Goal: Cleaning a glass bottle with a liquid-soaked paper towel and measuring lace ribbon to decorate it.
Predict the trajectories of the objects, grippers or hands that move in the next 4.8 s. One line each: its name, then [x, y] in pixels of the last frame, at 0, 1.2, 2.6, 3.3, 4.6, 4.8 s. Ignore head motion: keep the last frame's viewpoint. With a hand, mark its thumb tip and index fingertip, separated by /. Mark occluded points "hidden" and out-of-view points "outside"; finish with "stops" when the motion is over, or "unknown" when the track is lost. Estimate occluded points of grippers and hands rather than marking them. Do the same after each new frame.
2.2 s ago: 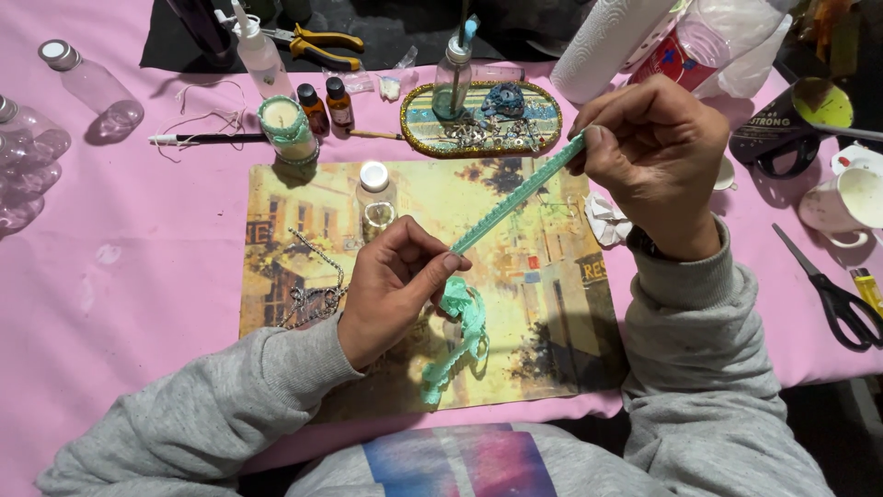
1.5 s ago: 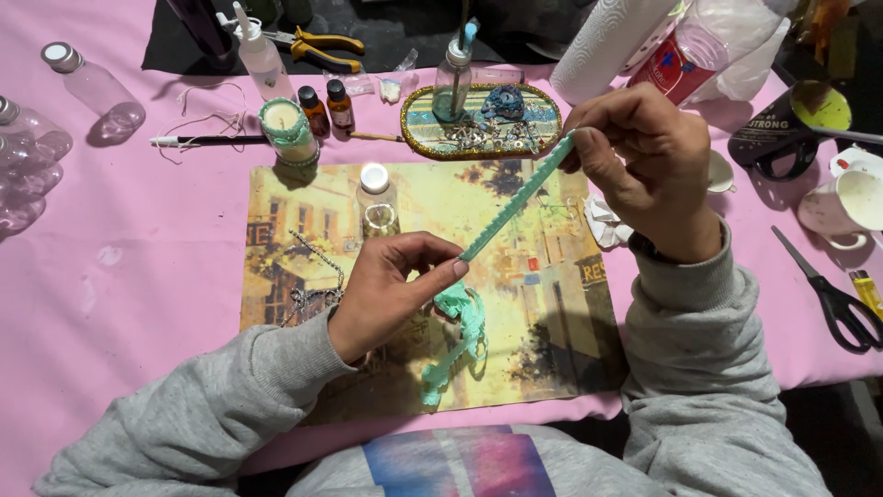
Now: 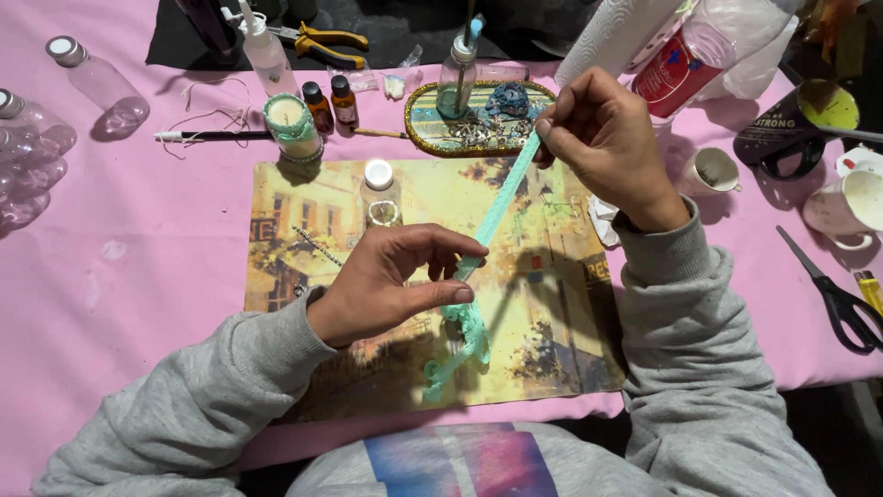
mint green lace ribbon: [470, 269] [456, 278] [478, 292] [472, 268] stops
left hand: [467, 297]/[483, 254] [461, 275]/[473, 251] [492, 220]/[491, 192] [458, 233]/[473, 193] [455, 235]/[479, 199] [454, 236]/[478, 199]
right hand: [542, 127]/[560, 114] [483, 182]/[479, 171] [473, 264]/[480, 232] [481, 232]/[481, 210] [486, 224]/[487, 225] [486, 223]/[491, 225]

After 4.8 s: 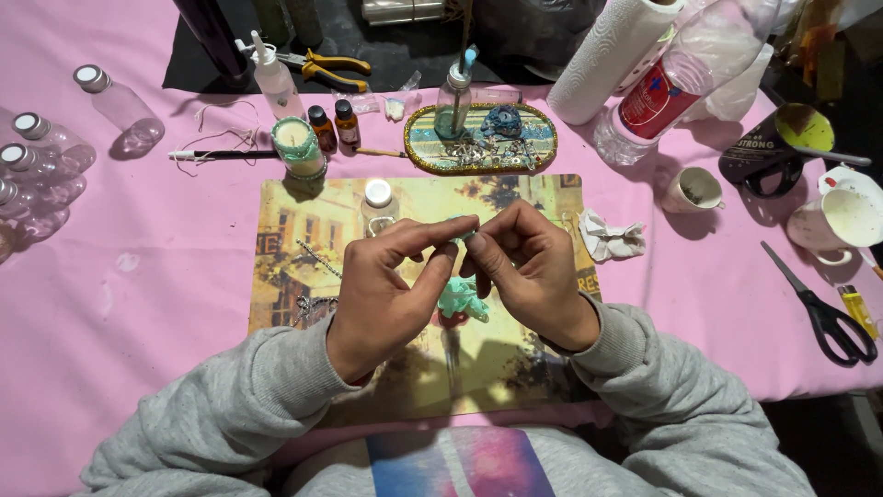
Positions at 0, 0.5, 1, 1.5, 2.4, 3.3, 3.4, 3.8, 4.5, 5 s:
mint green lace ribbon: [464, 290] [461, 291] [450, 286] [445, 274] [421, 259] [436, 267] [436, 274] [437, 254] [411, 230] [431, 212]
left hand: [447, 254]/[469, 219] [462, 252]/[467, 228] [434, 220]/[437, 205] [419, 200]/[420, 180] [361, 156]/[371, 153] [439, 193]/[439, 192] [451, 187]/[451, 185] [397, 144]/[399, 151] [331, 124]/[338, 135] [323, 123]/[333, 128]
right hand: [477, 242]/[483, 243] [470, 249]/[484, 245] [446, 258]/[435, 254] [423, 274]/[421, 261] [433, 259]/[433, 260] [429, 264]/[424, 202] [438, 256]/[423, 208] [449, 244]/[435, 250] [441, 260]/[432, 242] [463, 233]/[452, 226]

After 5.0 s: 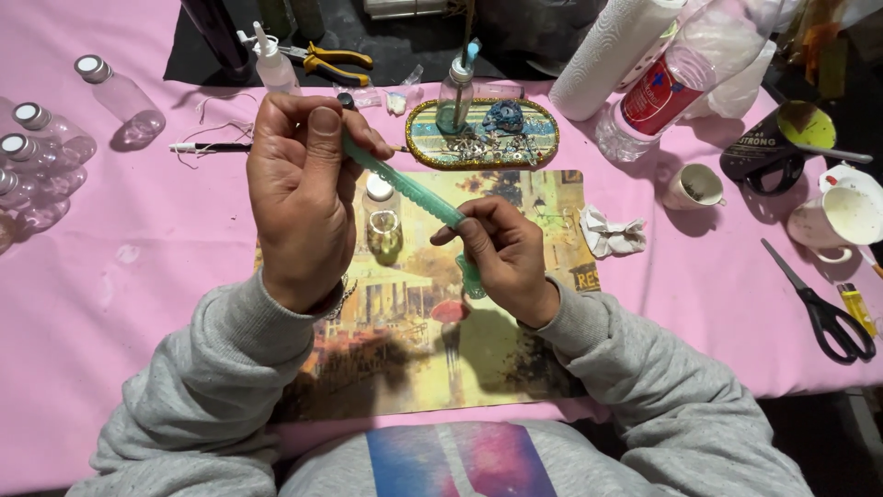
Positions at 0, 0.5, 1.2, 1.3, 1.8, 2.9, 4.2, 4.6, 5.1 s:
mint green lace ribbon: [430, 204] [441, 191] [462, 258] [467, 260] [481, 261] [464, 272] [475, 271] stops
black-handled scissors: [820, 308] [820, 308] [820, 308] [820, 308] [820, 308] [825, 306] [821, 341] [841, 368] [561, 349]
left hand: [322, 113]/[333, 118] [305, 109]/[323, 105] [431, 242]/[431, 202] [469, 256]/[475, 227] [464, 252]/[463, 266] [462, 257]/[470, 270] [467, 266]/[482, 262] stops
right hand: [462, 226]/[452, 219] [482, 207]/[473, 206] [466, 248]/[473, 235] [463, 249]/[471, 235] [475, 245]/[482, 240] [790, 291]/[809, 282] [830, 363]/[835, 337] [849, 415]/[854, 382] [570, 412]/[550, 371]

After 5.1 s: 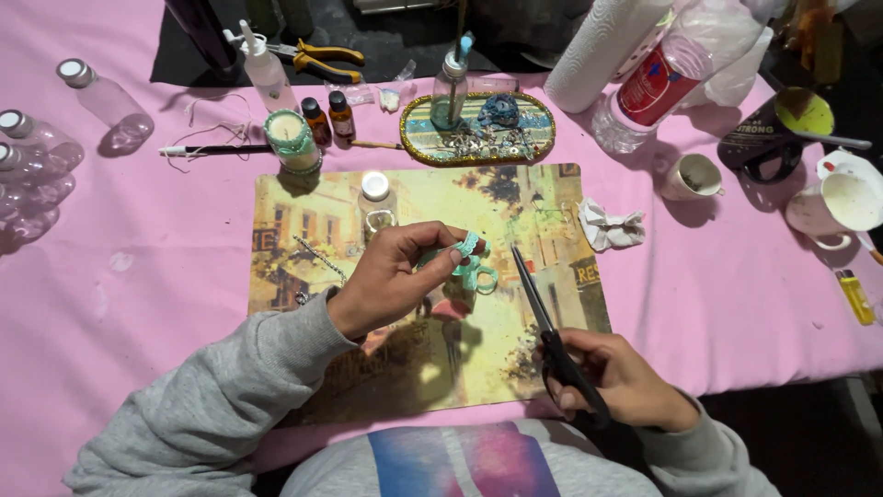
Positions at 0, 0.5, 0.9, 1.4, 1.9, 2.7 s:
black-handled scissors: [552, 341] [512, 331] [500, 315] [490, 307] [486, 305] [542, 281]
left hand: [459, 257]/[470, 256] [455, 257]/[454, 264] stops
right hand: [563, 403]/[542, 363] [501, 380]/[497, 330] [490, 368]/[487, 323] [487, 362]/[475, 318] [475, 357]/[477, 324] [524, 313]/[518, 290]

